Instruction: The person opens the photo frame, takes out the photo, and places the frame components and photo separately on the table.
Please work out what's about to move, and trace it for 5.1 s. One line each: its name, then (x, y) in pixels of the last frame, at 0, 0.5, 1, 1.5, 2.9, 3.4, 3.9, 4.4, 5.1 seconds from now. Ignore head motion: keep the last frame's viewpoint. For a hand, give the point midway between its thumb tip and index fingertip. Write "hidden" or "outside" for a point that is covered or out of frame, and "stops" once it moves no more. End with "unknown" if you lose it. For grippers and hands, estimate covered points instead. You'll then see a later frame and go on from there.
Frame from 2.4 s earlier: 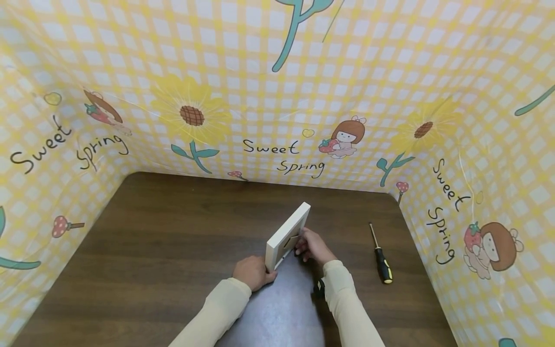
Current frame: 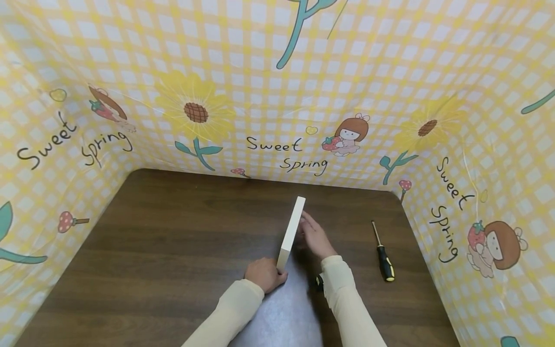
left hand: (271, 274) (271, 274) (273, 274) (267, 249) (288, 228) (288, 230) (286, 232) (283, 232) (279, 232)
right hand: (290, 213) (288, 211) (284, 213) (282, 213) (283, 210) (280, 258) (265, 265) (265, 269) (281, 267)

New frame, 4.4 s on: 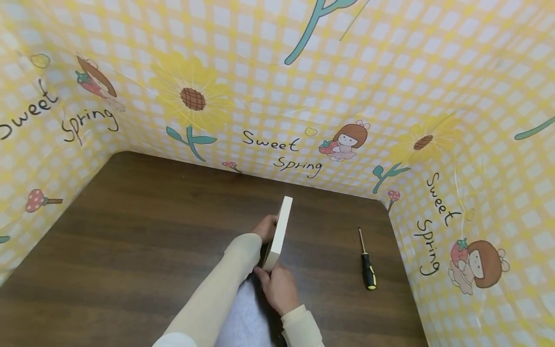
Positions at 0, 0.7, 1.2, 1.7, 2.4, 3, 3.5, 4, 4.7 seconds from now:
white photo frame: (278, 235) (286, 235) (285, 235) (288, 233) (291, 228) (288, 228) (287, 230) (286, 231) (284, 225)
deer photo print: hidden hidden (281, 240) (284, 236) (288, 230) (285, 231) (283, 233) (283, 233) (282, 227)
left hand: (272, 232) (267, 231) (262, 228) (260, 225) (256, 227) (255, 234) (254, 237) stops
right hand: (251, 268) (267, 267) (275, 260) (282, 254) (290, 248) (289, 245) (289, 245) (289, 243) (287, 239)

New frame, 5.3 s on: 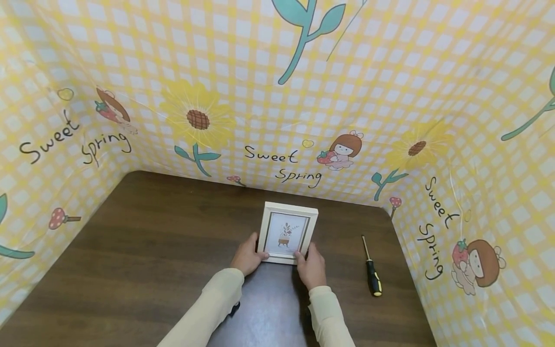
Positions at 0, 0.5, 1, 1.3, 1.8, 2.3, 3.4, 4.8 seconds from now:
white photo frame: (287, 233) (287, 232) (285, 231) (284, 232) (282, 235) (281, 238) (279, 243) (284, 241)
deer photo print: (285, 235) (285, 234) (285, 232) (283, 232) (282, 236) (280, 239) (280, 243) (284, 247)

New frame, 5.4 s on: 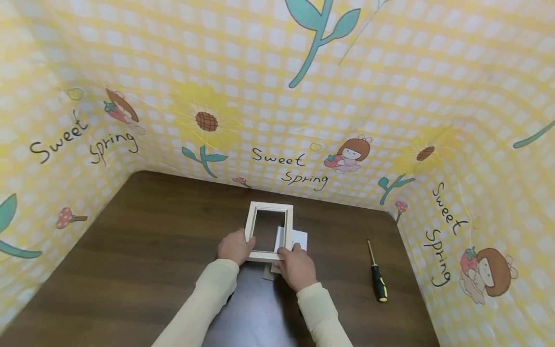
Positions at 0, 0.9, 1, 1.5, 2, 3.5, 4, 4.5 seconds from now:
white photo frame: (268, 231) (251, 222) stops
deer photo print: (292, 245) (292, 245) (292, 245) (292, 245) (292, 245) (288, 275) (286, 295) (287, 296)
clear plastic pane: hidden hidden hidden hidden hidden (288, 275) (286, 294) (292, 286)
left hand: (242, 239) (229, 243) (228, 241) (227, 240) (225, 232) (264, 279) (263, 297) (267, 285)
right hand: (267, 257) (249, 246) (248, 244) (247, 244) (257, 232) (292, 279) (291, 301) (295, 288)

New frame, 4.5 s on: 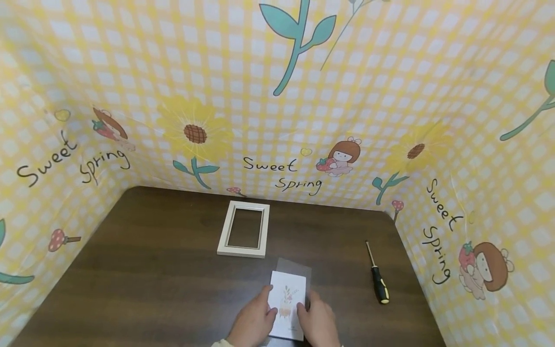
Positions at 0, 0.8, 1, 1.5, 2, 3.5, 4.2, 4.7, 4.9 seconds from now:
deer photo print: (286, 305) (285, 306) (285, 306) (285, 306) (285, 306) (286, 306) (285, 306) (272, 301) (263, 299)
clear plastic pane: (290, 294) (292, 259) (291, 253) (293, 249) (293, 244) (293, 238) stops
left hand: (265, 294) (267, 265) (268, 259) (272, 255) (275, 257) (262, 295) (261, 300) (248, 295) (237, 294)
right hand: (294, 296) (295, 274) (296, 267) (298, 256) (297, 251) (298, 294) (295, 302) (279, 304) (270, 303)

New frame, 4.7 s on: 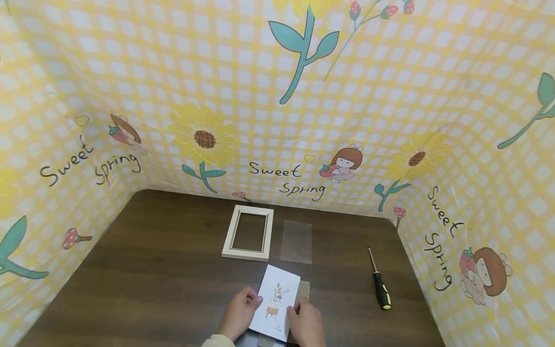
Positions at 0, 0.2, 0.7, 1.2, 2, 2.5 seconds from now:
deer photo print: (275, 303) (266, 301) (243, 302) (231, 307) stops
brown backing board: (297, 301) (297, 301) (297, 301) (297, 301) (283, 308) (297, 312)
left hand: (251, 296) (241, 295) (220, 298) (207, 303) (248, 306) (277, 323)
right hand: (282, 305) (273, 305) (244, 313) (230, 324) (280, 306) (290, 312)

